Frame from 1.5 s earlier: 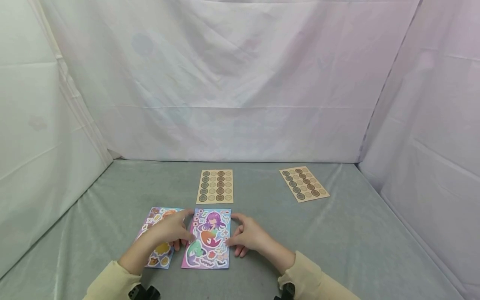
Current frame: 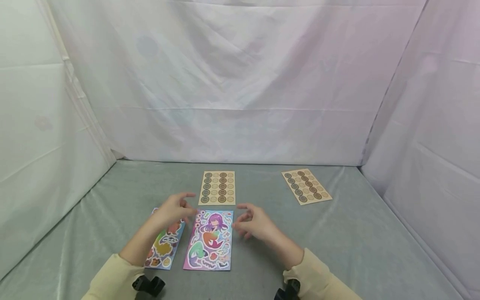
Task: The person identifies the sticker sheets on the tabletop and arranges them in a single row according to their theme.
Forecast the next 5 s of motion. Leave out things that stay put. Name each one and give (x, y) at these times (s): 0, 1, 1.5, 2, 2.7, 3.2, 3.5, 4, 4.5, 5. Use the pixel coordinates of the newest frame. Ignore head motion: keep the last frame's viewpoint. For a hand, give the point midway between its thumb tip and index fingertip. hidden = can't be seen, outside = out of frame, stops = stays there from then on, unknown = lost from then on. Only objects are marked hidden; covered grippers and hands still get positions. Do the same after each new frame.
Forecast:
left hand: (196, 204) (201, 189) stops
right hand: (235, 217) (238, 198) (236, 192) (234, 189) (233, 191) (234, 191) (235, 191) stops

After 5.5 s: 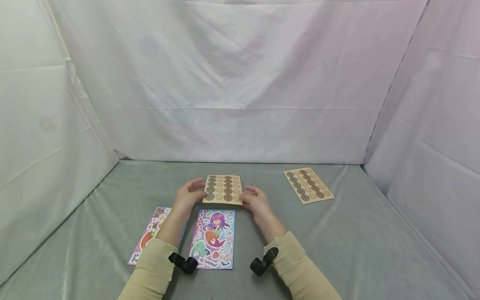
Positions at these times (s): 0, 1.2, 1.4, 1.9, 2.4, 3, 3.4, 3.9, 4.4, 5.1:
tan sheet of round stickers: (223, 189) (226, 182) (226, 182) (230, 185) (237, 187) (243, 192) (246, 195) (249, 200) (251, 204) (256, 212)
left hand: (203, 187) (203, 178) (204, 176) (209, 178) (215, 182) (222, 187) (226, 191) (229, 194) (231, 197) (236, 204)
right hand: (243, 192) (246, 185) (247, 185) (251, 186) (256, 189) (262, 193) (266, 198) (269, 201) (271, 205) (278, 208)

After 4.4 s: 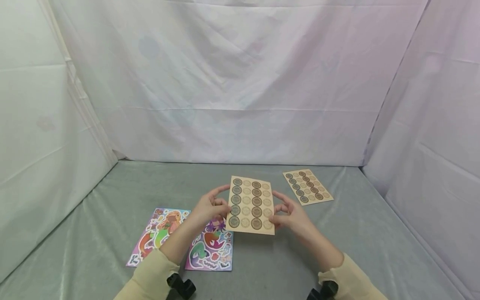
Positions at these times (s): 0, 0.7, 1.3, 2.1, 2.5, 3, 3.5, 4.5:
tan sheet of round stickers: (251, 205) (256, 214) (259, 221) (263, 232) (264, 236) (263, 239) stops
left hand: (230, 198) (236, 206) (240, 214) (244, 225) (245, 229) (244, 234) stops
right hand: (271, 206) (277, 209) (280, 215) (283, 227) (283, 230) (282, 232) stops

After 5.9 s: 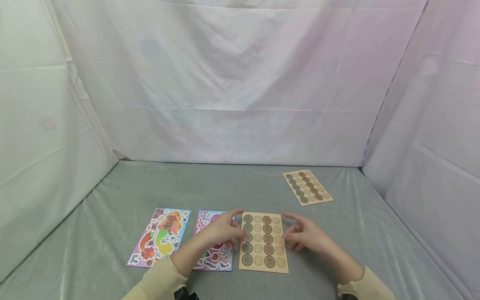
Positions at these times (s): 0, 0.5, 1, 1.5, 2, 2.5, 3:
left hand: (247, 224) (251, 218) (258, 211) (266, 204) (271, 198) (276, 192) (280, 189)
right hand: (284, 226) (288, 221) (298, 212) (313, 201) (320, 196) (321, 190) (324, 186)

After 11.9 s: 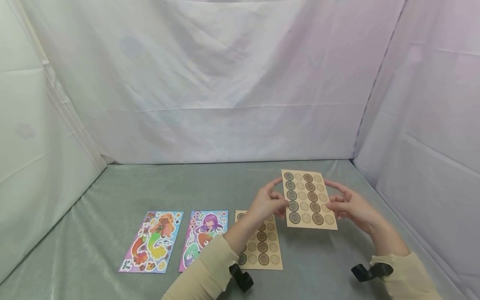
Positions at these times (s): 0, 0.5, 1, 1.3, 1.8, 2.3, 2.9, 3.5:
tan sheet of round stickers: (308, 199) (310, 207) (310, 214) (309, 217) (308, 223) (308, 229) (307, 233) (308, 235)
left hand: (287, 190) (289, 198) (290, 206) (289, 209) (288, 215) (287, 219) (285, 224) (285, 226)
right hand: (328, 194) (330, 201) (329, 207) (328, 209) (327, 213) (326, 217) (324, 222) (322, 223)

